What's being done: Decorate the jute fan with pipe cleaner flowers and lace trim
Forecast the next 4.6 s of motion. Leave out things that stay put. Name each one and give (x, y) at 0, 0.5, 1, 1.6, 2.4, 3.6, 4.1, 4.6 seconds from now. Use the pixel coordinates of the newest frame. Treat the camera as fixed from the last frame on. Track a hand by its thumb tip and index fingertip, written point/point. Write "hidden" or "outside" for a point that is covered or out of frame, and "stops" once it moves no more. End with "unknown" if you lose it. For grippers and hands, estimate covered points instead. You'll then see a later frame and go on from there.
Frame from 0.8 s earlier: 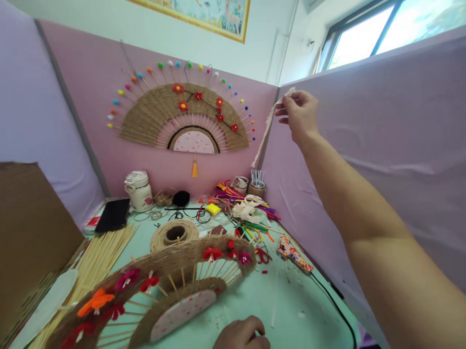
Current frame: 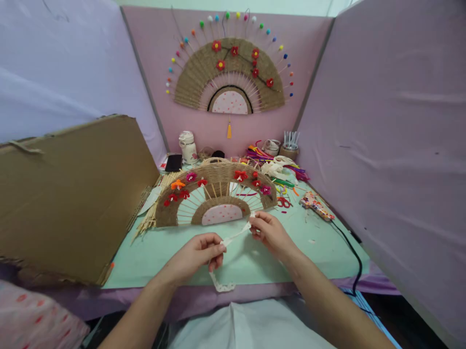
narrow cream lace strip: (221, 245) (207, 250) (210, 256) (203, 269) (201, 284) (207, 274) (204, 272) (203, 271)
left hand: (228, 246)/(223, 253) (206, 249)/(208, 247) (245, 224)/(239, 230) (241, 230)/(237, 235) (239, 230)/(239, 232) (240, 230)/(238, 233) (217, 225)/(213, 229) (214, 226)/(211, 230)
right hand: (248, 217)/(253, 223) (249, 219)/(252, 227) (246, 222)/(247, 224) (245, 227)/(248, 230) (243, 230)/(245, 234) (244, 225)/(244, 233) (251, 215)/(250, 216) (249, 212)/(248, 213)

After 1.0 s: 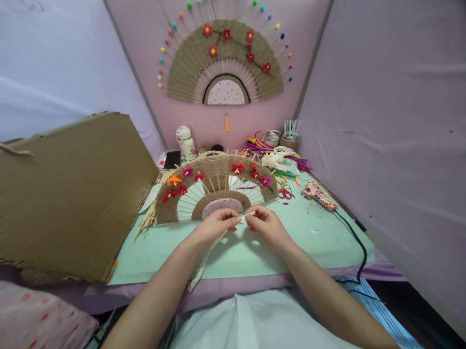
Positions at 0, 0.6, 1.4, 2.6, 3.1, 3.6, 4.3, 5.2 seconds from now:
narrow cream lace strip: (210, 250) (204, 263) (202, 278) (208, 268) (205, 266) (204, 265) (181, 274) (196, 277)
left hand: (244, 218)/(239, 223) (241, 223)/(237, 229) (240, 223)/(240, 226) (240, 224)/(238, 227) (216, 220)/(213, 223) (214, 220)/(211, 224) (185, 231)/(183, 229) (198, 227)/(197, 224)
right hand: (246, 216)/(247, 217) (245, 220)/(248, 223) (243, 223)/(245, 227) (243, 218)/(244, 226) (251, 208)/(251, 209) (249, 205)/(248, 206) (296, 250)/(283, 243) (249, 196)/(252, 201)

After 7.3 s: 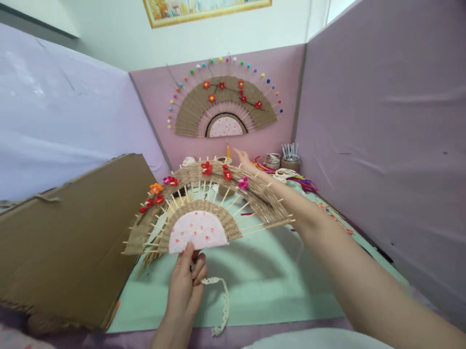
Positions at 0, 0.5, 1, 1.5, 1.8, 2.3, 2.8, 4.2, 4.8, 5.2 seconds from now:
narrow cream lace strip: (222, 286) (225, 288) (230, 292) (229, 284) (234, 285) (230, 293) hidden (232, 273) (224, 313) (227, 313)
jute fan with red, orange and magenta flowers: (198, 200) (217, 227) (222, 217) (213, 213) (228, 215) (227, 220) (233, 223) stops
left hand: (193, 240)/(192, 253) (212, 259)/(210, 272) (222, 246)/(220, 254) (214, 249)/(211, 259) (229, 245)/(226, 253) (230, 243)/(229, 250) (258, 290)/(264, 288) (220, 290)/(221, 282) (241, 222)/(244, 221) (245, 219)/(246, 223)
right hand: (237, 158)/(238, 150) (296, 193)/(295, 189) (278, 203)/(273, 202) (242, 192)/(241, 188) (271, 181)/(269, 180) (279, 194)/(277, 192) (263, 261)/(251, 253) (287, 252)/(283, 252) (261, 267)/(255, 271) (260, 268)/(254, 273)

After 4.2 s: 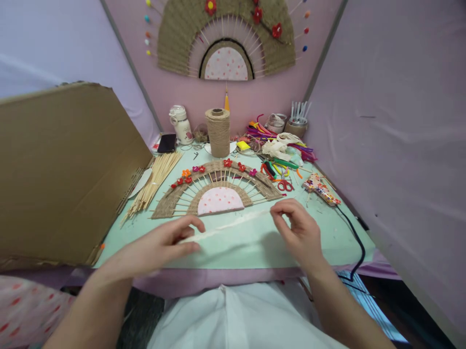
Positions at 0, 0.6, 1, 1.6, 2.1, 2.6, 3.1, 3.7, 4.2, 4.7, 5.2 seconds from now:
narrow cream lace strip: (215, 231) (204, 261) (207, 261) (204, 265) (202, 270) (205, 255) (203, 250) (206, 203) (212, 194) stops
left hand: (200, 245)/(202, 237) (230, 184)/(234, 184) (235, 182)/(236, 186) (337, 241)/(331, 243) (252, 220)/(251, 226) (245, 226)/(241, 228) (237, 221)/(234, 221) (231, 199)/(232, 197) (233, 184)/(234, 186) stops
right hand: (275, 215)/(271, 215) (244, 226)/(238, 229) (243, 227)/(238, 230) unknown

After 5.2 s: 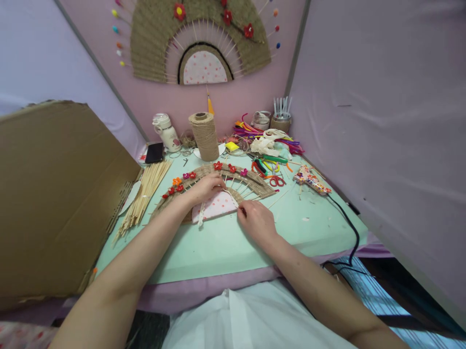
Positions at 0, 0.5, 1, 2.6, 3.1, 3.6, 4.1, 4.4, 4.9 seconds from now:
narrow cream lace strip: (204, 204) (204, 204) (203, 204) (203, 225) (203, 228) (208, 236) (213, 244) stops
floral patterned glue gun: (312, 180) (312, 180) (312, 180) (320, 181) (258, 202) (248, 200) (248, 194) (259, 192) (349, 170)
thin wooden skewer: hidden hidden hidden hidden (272, 205) (260, 200) (275, 208) (277, 220) hidden
left hand: (223, 187)/(226, 191) (221, 187)/(223, 191) (218, 187)/(223, 192) (207, 217)/(211, 217) (209, 216)/(213, 223) (218, 219)/(223, 218) (268, 212)/(271, 209) (278, 235)/(288, 230) (305, 209)/(307, 207)
right hand: (242, 208)/(241, 212) (242, 209)/(240, 212) (242, 209)/(239, 212) (321, 186)/(318, 181) (259, 206)/(261, 215) (248, 202)/(251, 213) (254, 212)/(264, 221) (259, 202)/(263, 210) (344, 179)/(339, 192)

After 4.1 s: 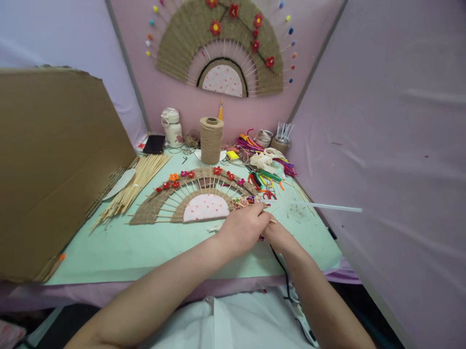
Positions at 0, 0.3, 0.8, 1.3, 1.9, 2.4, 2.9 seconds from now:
floral patterned glue gun: (248, 203) (258, 202) (342, 196) (303, 199) (245, 202) stops
thin wooden skewer: (270, 220) (274, 230) hidden hidden hidden hidden hidden
left hand: (264, 222)/(266, 221) (274, 244)/(282, 241) (297, 225)/(298, 223) (284, 260)/(290, 260) (206, 216)/(210, 214) stops
right hand: (249, 220)/(257, 231) (256, 212)/(257, 221) (334, 203)/(328, 215) (293, 208)/(297, 216) (243, 207)/(250, 214) stops

